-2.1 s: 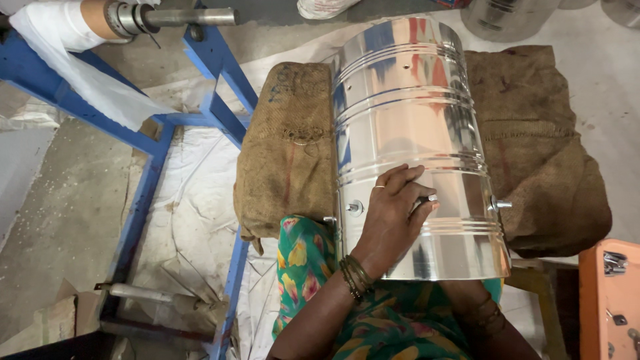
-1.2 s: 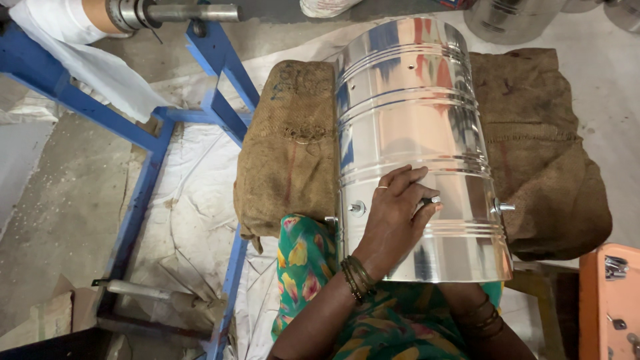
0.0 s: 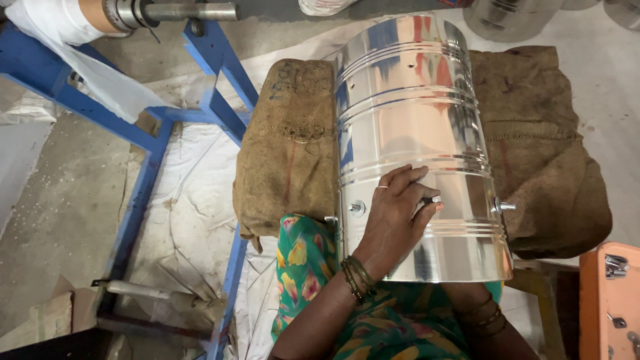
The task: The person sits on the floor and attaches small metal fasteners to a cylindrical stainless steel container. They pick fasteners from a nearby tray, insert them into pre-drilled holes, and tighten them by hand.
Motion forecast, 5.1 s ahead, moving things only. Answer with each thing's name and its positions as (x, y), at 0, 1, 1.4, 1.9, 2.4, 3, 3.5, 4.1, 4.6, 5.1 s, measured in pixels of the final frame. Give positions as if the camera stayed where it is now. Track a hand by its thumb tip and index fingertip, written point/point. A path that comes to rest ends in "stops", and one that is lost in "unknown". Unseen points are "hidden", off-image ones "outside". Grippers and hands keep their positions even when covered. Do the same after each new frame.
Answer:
cylindrical stainless steel container: (415, 149) (416, 151) (416, 149) (419, 147) (399, 159) (360, 176) (367, 187) (362, 187) (365, 166) (378, 130)
small steel eye bolt: (434, 199) (434, 201) (432, 199) (432, 199) (381, 211) (322, 243) (384, 237) (370, 262) (410, 234) hidden
left hand: (438, 209)/(432, 196) (436, 208)/(432, 196) (435, 208)/(431, 195) (432, 207)/(431, 195) (386, 217)/(383, 208) (325, 250)/(318, 238) (360, 249)/(355, 227) (250, 127)/(226, 124) (224, 184)/(235, 182) (272, 213)/(282, 212)
right hand: (453, 215)/(434, 200) (451, 215)/(435, 200) (450, 213)/(434, 200) (443, 218)/(429, 205) (410, 267)/(408, 260) (445, 251)/(431, 271) (483, 232)/(477, 215) (421, 294)/(419, 280) (488, 154)/(487, 150) (507, 96)/(513, 90)

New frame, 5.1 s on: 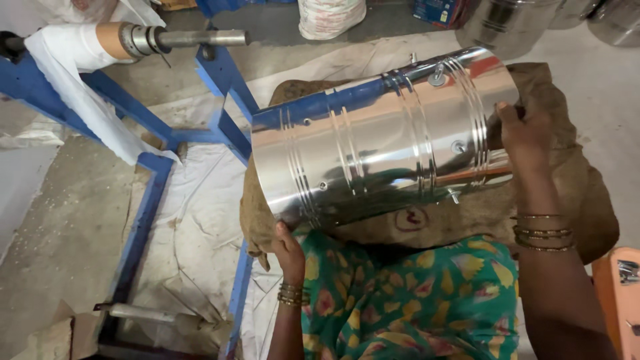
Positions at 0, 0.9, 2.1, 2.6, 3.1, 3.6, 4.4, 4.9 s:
cylindrical stainless steel container: (382, 140) (386, 126) (423, 156) (413, 157) (407, 156) (406, 152) (406, 148) (409, 153)
left hand: (282, 224)/(291, 223) (426, 267)/(422, 257) (434, 256)/(403, 198) (446, 199)/(435, 152) (445, 200)/(431, 155) (440, 200)/(426, 156) stops
right hand: (501, 104)/(507, 98) (395, 255)/(394, 210) (494, 259)/(516, 221) (503, 286)/(516, 245) outside outside outside (604, 259)/(619, 266)

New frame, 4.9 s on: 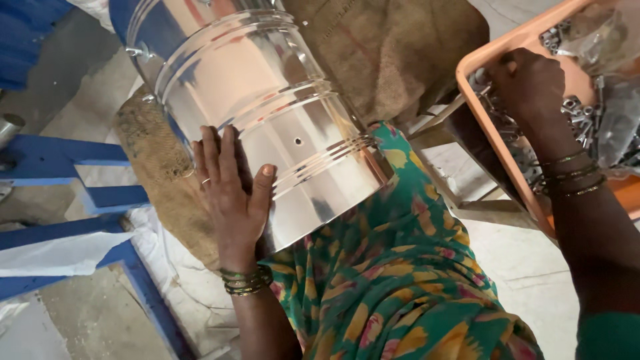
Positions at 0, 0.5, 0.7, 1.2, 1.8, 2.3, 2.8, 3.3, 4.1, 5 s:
cylindrical stainless steel container: (255, 105) (261, 104) (269, 100) (269, 100) (269, 100) (270, 100) (276, 96) (282, 85) (287, 105) (288, 106)
small steel eye bolt: hidden (407, 112) (319, 137) (290, 138) (270, 154) (294, 115) (282, 131) (308, 119) (344, 114) (293, 153)
round metal washer: hidden (411, 95) (294, 155) (253, 153) (259, 159) (289, 121) (279, 136) (303, 125) (339, 118) (287, 157)
left hand: (271, 166)/(228, 132) (271, 168)/(254, 142) (291, 173)/(278, 156) (251, 158)/(249, 149) (252, 167)/(247, 154) (177, 188)/(192, 157) (190, 195)/(202, 144) (257, 238)/(225, 208) (290, 241)/(257, 204) (302, 221)/(268, 181)
right hand: (494, 70)/(511, 66) (427, 95)/(422, 90) (314, 146)/(309, 144) (299, 135)/(290, 127) (274, 156)/(263, 146) (296, 113)/(291, 100) (287, 131)/(275, 122) (312, 119)/(304, 108) (351, 114)/(343, 107) (294, 156)/(283, 149)

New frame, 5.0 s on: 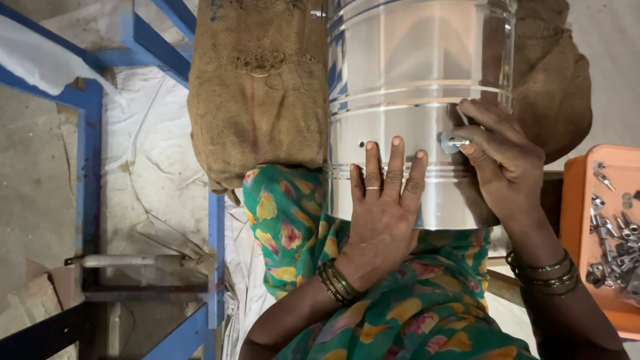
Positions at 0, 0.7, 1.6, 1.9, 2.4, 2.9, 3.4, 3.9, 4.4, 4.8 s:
cylindrical stainless steel container: (420, 90) (443, 83) (447, 29) (451, 28) (458, 32) (476, 32) (436, 46) (436, 36) (423, 37) (428, 43)
small steel eye bolt: (459, 142) hidden hidden hidden (453, 99) (452, 101) (451, 102) (452, 97) (453, 100) (455, 103)
left hand: (409, 206)/(421, 153) (471, 177)/(455, 104) (462, 102)/(465, 65) (469, 95)/(471, 60) (466, 99)/(468, 64) (471, 95)/(459, 50) (467, 103)/(454, 89) (462, 105)/(452, 89) (463, 107)/(452, 94) (463, 110)/(455, 94)
right hand: (457, 145)/(454, 132) (469, 213)/(497, 160) (496, 138)/(511, 115) (501, 144)/(528, 103) outside (618, 179)/(618, 177) (460, 221)/(447, 210) (450, 120)/(434, 105) (467, 104)/(440, 89) (468, 119)/(439, 103)

